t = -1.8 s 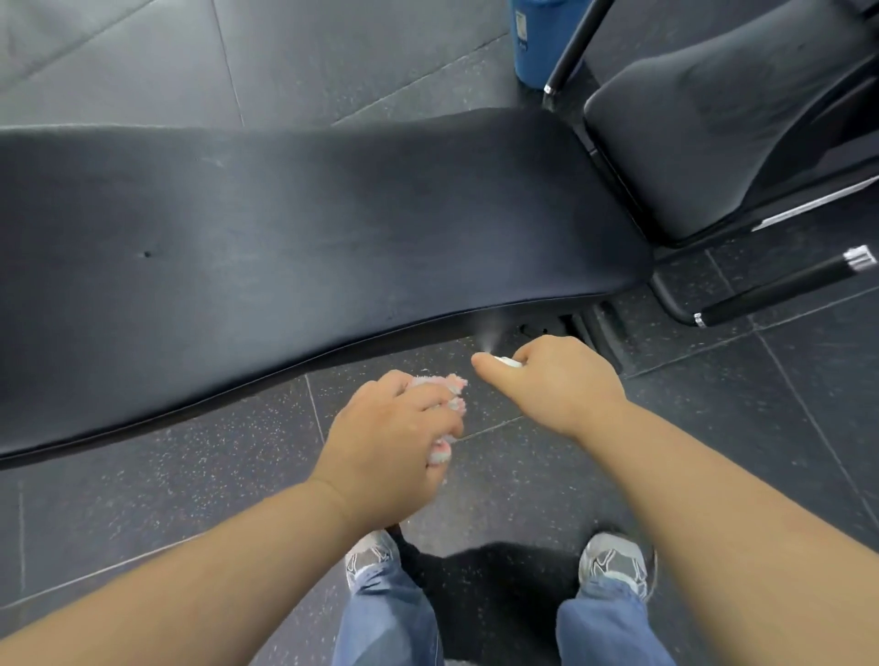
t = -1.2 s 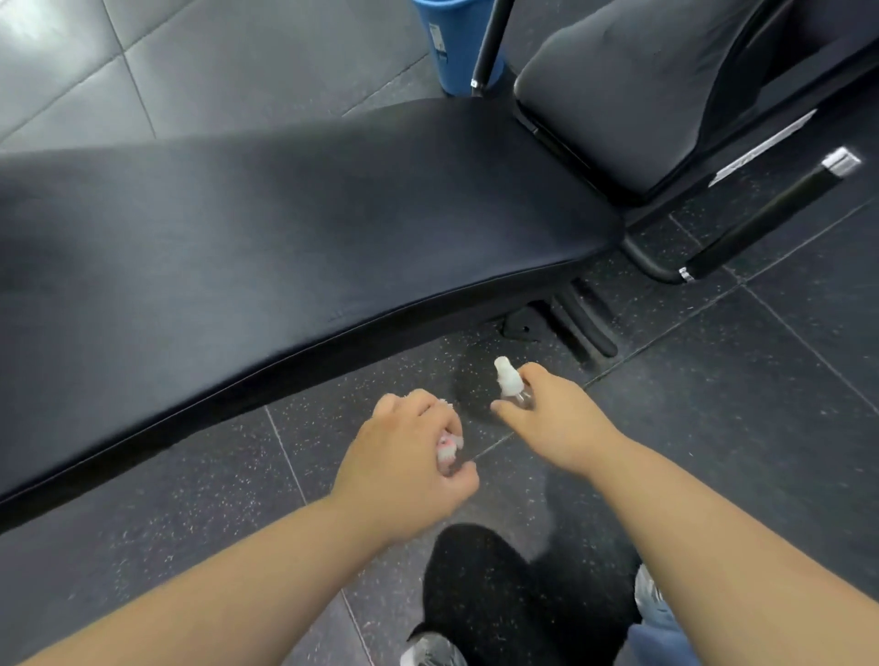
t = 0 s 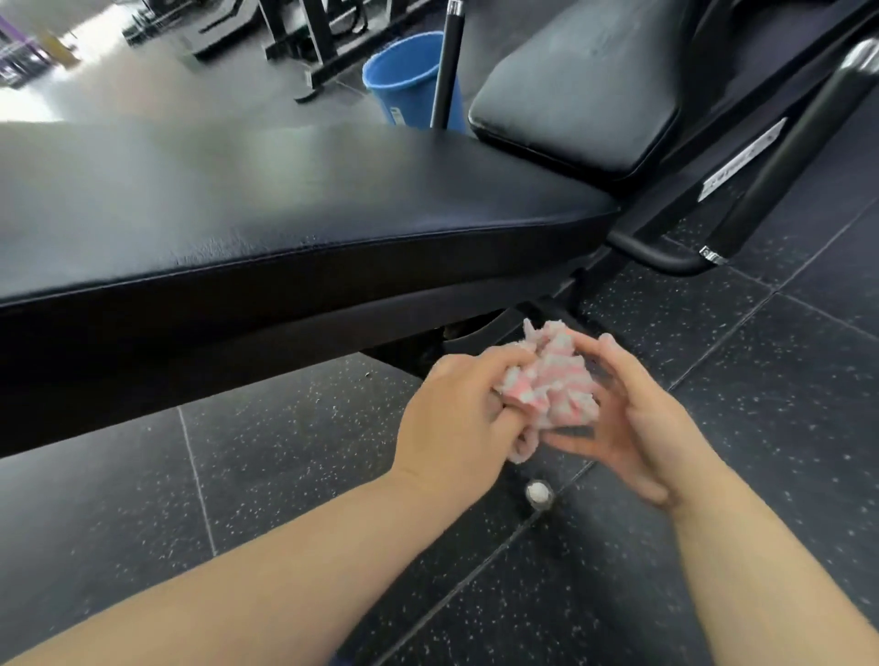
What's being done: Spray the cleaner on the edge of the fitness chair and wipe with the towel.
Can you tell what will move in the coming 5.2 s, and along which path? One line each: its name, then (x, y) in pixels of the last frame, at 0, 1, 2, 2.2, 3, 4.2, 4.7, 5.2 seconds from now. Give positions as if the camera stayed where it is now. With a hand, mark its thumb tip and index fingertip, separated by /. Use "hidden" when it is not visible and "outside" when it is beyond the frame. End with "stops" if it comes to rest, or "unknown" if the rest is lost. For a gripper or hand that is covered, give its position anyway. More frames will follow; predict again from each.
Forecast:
pink and white towel: (549, 384) (358, 294) (471, 294) (525, 262) (502, 260) (637, 200) (636, 195) (626, 215)
left hand: (527, 394)/(536, 346) (303, 189)/(307, 201) (449, 281)/(471, 265) (393, 203)/(443, 151) (415, 211)/(446, 201) (532, 212)/(556, 185) (533, 212)/(559, 188) (533, 216)/(559, 193)
right hand: (579, 344)/(547, 341) (343, 307)/(348, 293) (462, 276)/(437, 221) (510, 259)/(502, 244) (485, 271)/(475, 249) (637, 205)/(622, 198) (636, 186)/(619, 186) (638, 188)/(598, 198)

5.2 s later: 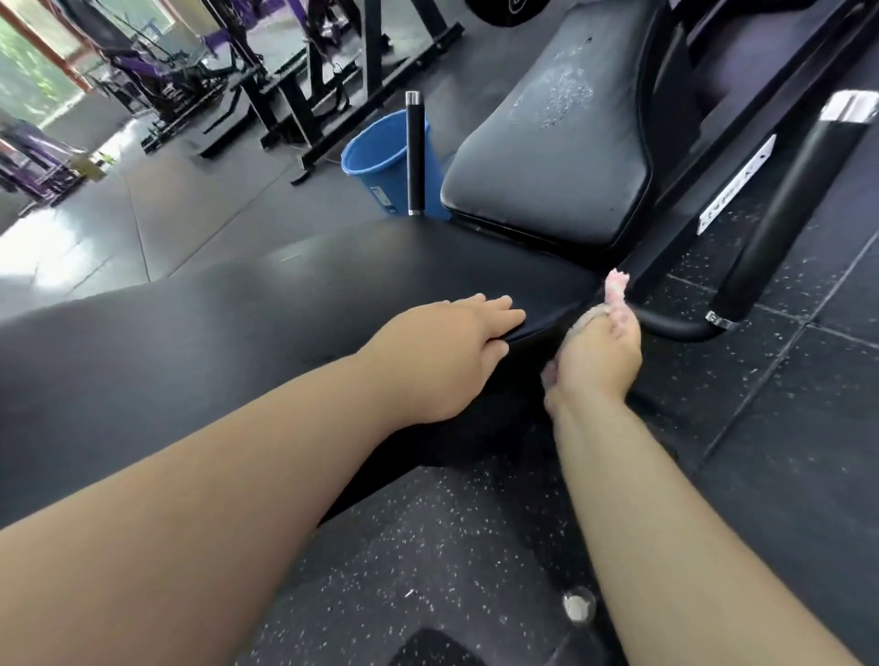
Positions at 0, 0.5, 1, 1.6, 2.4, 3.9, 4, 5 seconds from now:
pink and white towel: (610, 299) (482, 373) (306, 450) (113, 616) (223, 498) (44, 634) outside hidden
left hand: (503, 334)/(529, 300) (279, 404)/(323, 355) (250, 403)/(299, 386) (4, 500)/(56, 486) outside outside outside unknown
right hand: (616, 272)/(576, 284) (437, 370)/(478, 349) (327, 409)/(283, 458) (134, 560)/(114, 652) (231, 516)/(208, 522) (68, 602)/outside outside unknown

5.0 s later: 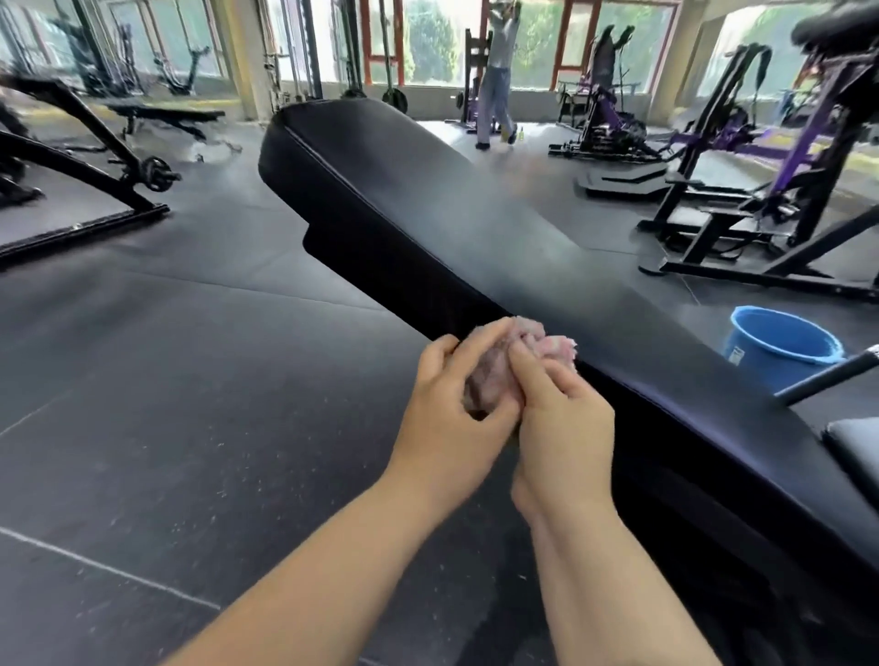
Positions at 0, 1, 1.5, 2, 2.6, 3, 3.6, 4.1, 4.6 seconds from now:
pink and white towel: (515, 357) (497, 320) (438, 279) (388, 245) (256, 145) (253, 114) (290, 100) (316, 123) (360, 110)
left hand: (525, 388)/(533, 317) (513, 346)/(527, 355) (453, 311)/(471, 300) (396, 291)/(407, 281) (295, 161)/(277, 124) (271, 123)/(291, 113) (302, 114)/(319, 104) (329, 112)/(335, 124) (362, 103)/(366, 110)
right hand: (512, 348)/(491, 359) (620, 342)/(593, 310) (550, 284)/(532, 258) (456, 216)/(432, 212) (416, 176)/(394, 169) (400, 171)/(386, 148) (370, 124)/(371, 127) (375, 138)/(373, 138) (375, 116)/(374, 131)

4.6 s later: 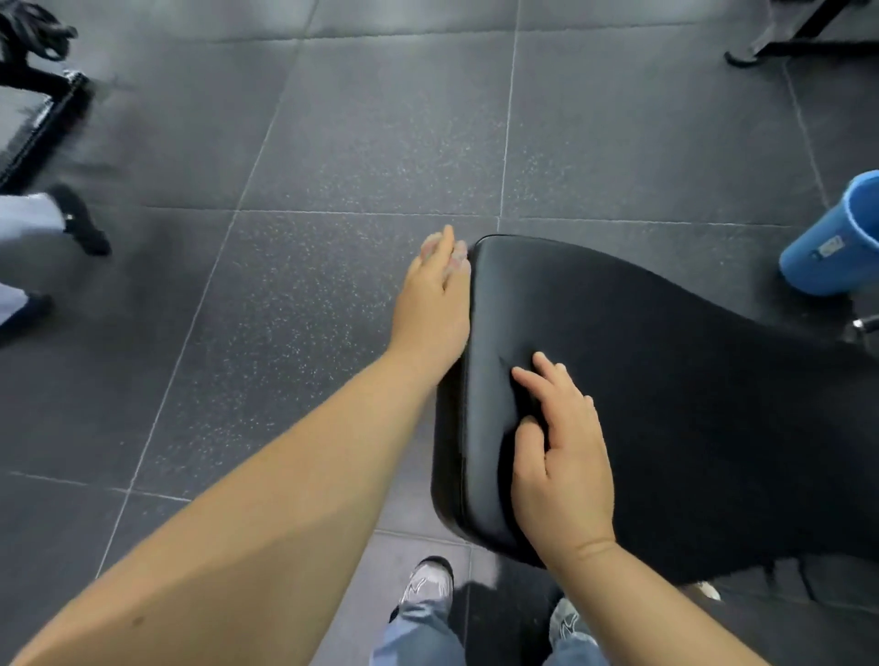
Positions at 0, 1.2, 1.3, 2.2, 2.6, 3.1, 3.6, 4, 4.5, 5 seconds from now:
pink and white towel: (453, 253) (607, 597) (618, 591) (499, 581) (546, 591) (573, 593) (537, 587) (499, 592) (653, 618) (656, 608)
left hand: (461, 261)/(454, 231) (497, 573)/(530, 501) (492, 508)/(521, 467) (498, 501)/(528, 484) (496, 498)/(527, 481) (494, 501)/(530, 487) (475, 457)/(533, 483) (481, 476)/(533, 518) (680, 544)/(715, 537) (730, 556)/(736, 534)
right hand: (539, 423)/(512, 365) (606, 605)/(593, 573) (623, 608)/(631, 575) (515, 572)/(541, 578) (543, 570)/(536, 582) (573, 582)/(559, 580) (526, 575)/(543, 593) (512, 578)/(514, 600) (657, 603)/(653, 599) (669, 594)/(640, 576)

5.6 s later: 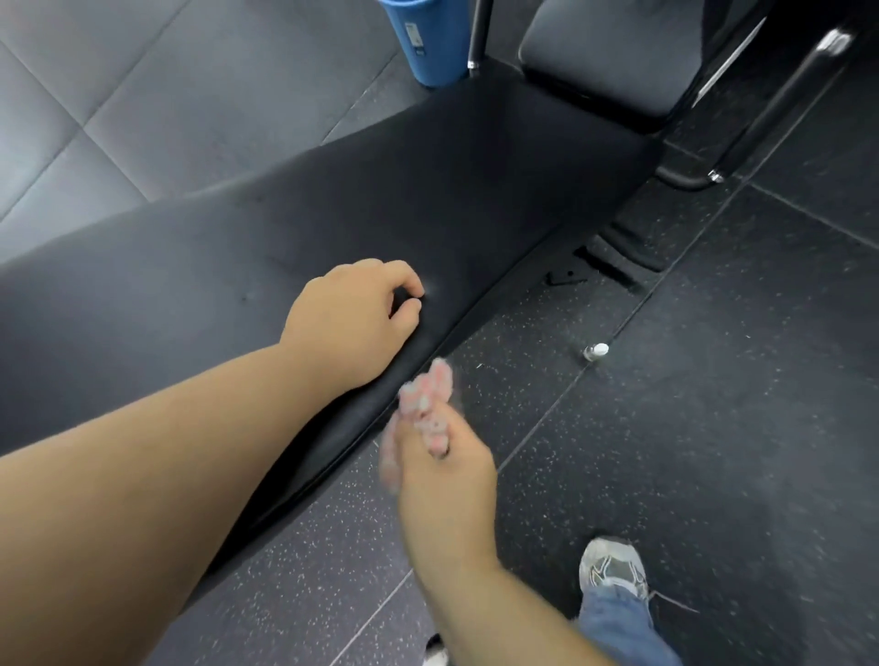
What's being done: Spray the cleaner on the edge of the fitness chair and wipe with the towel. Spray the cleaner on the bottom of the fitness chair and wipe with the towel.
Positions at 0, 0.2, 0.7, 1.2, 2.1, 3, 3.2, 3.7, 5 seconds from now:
pink and white towel: (420, 412) (545, 306) (475, 344) (597, 359) (563, 336) (530, 357) (504, 373) (452, 395) (414, 444)
left hand: (410, 293)/(416, 296) (456, 271)/(475, 250) (458, 262)/(478, 250) (618, 394)/(624, 303) (576, 342)/(561, 332) (546, 359)/(537, 355) (521, 375)/(509, 370) (466, 393)/(453, 393) (429, 443)/(416, 441)
right hand: (418, 400)/(408, 407) (543, 306)/(547, 307) (461, 339)/(461, 369) (602, 339)/(575, 333) (585, 350)/(590, 334) (558, 313)/(576, 327) (537, 328)/(556, 339) (489, 352)/(514, 358) (450, 414)/(476, 418)

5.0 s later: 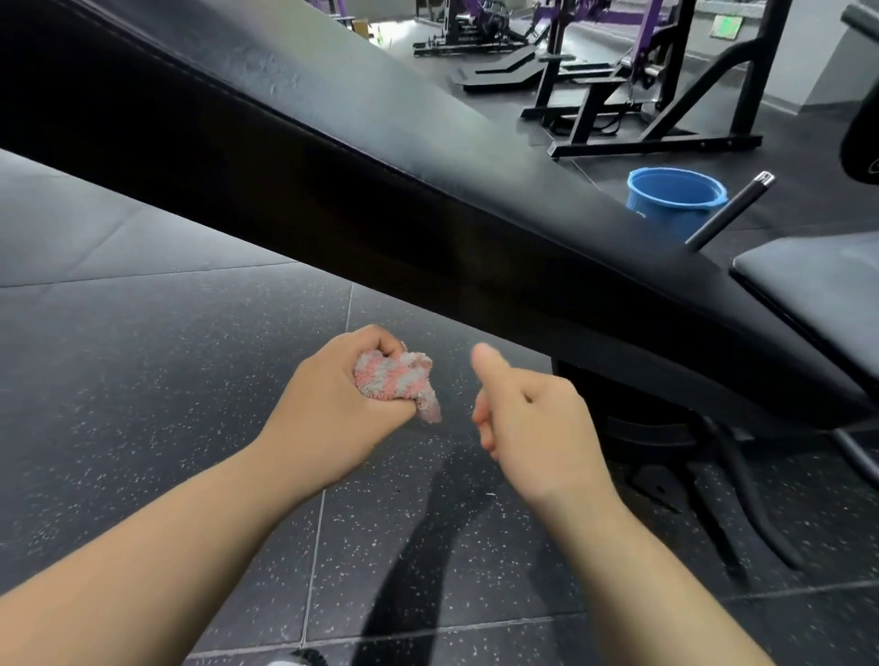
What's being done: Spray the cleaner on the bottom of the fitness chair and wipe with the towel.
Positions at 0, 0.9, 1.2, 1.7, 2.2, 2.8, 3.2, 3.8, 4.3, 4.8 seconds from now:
pink and white towel: (397, 379) (150, 306) (64, 298) (353, 358) (654, 427) (669, 528) (667, 597) (792, 478) (750, 423) (758, 423)
small clear spray bottle with white nozzle: hidden hidden (49, 215) hidden hidden (718, 570) (689, 643) (784, 641) hidden hidden
left hand: (411, 401)/(404, 375) (198, 334)/(164, 296) (117, 322)/(67, 291) (386, 382)/(365, 350) (663, 446)/(666, 427) (668, 550)/(671, 520) (678, 618)/(661, 593) (811, 540)/(875, 481) (761, 377)/(768, 334) (760, 371)/(779, 331)
right hand: (480, 346)/(486, 425) (213, 266)/(304, 357) (53, 208)/(183, 311) (433, 330)/(467, 400) (712, 409)/(709, 472) (675, 562)/(675, 572) (636, 631)/(640, 592) (793, 492)/(783, 464) (758, 420)/(749, 415) (755, 438)/(779, 410)

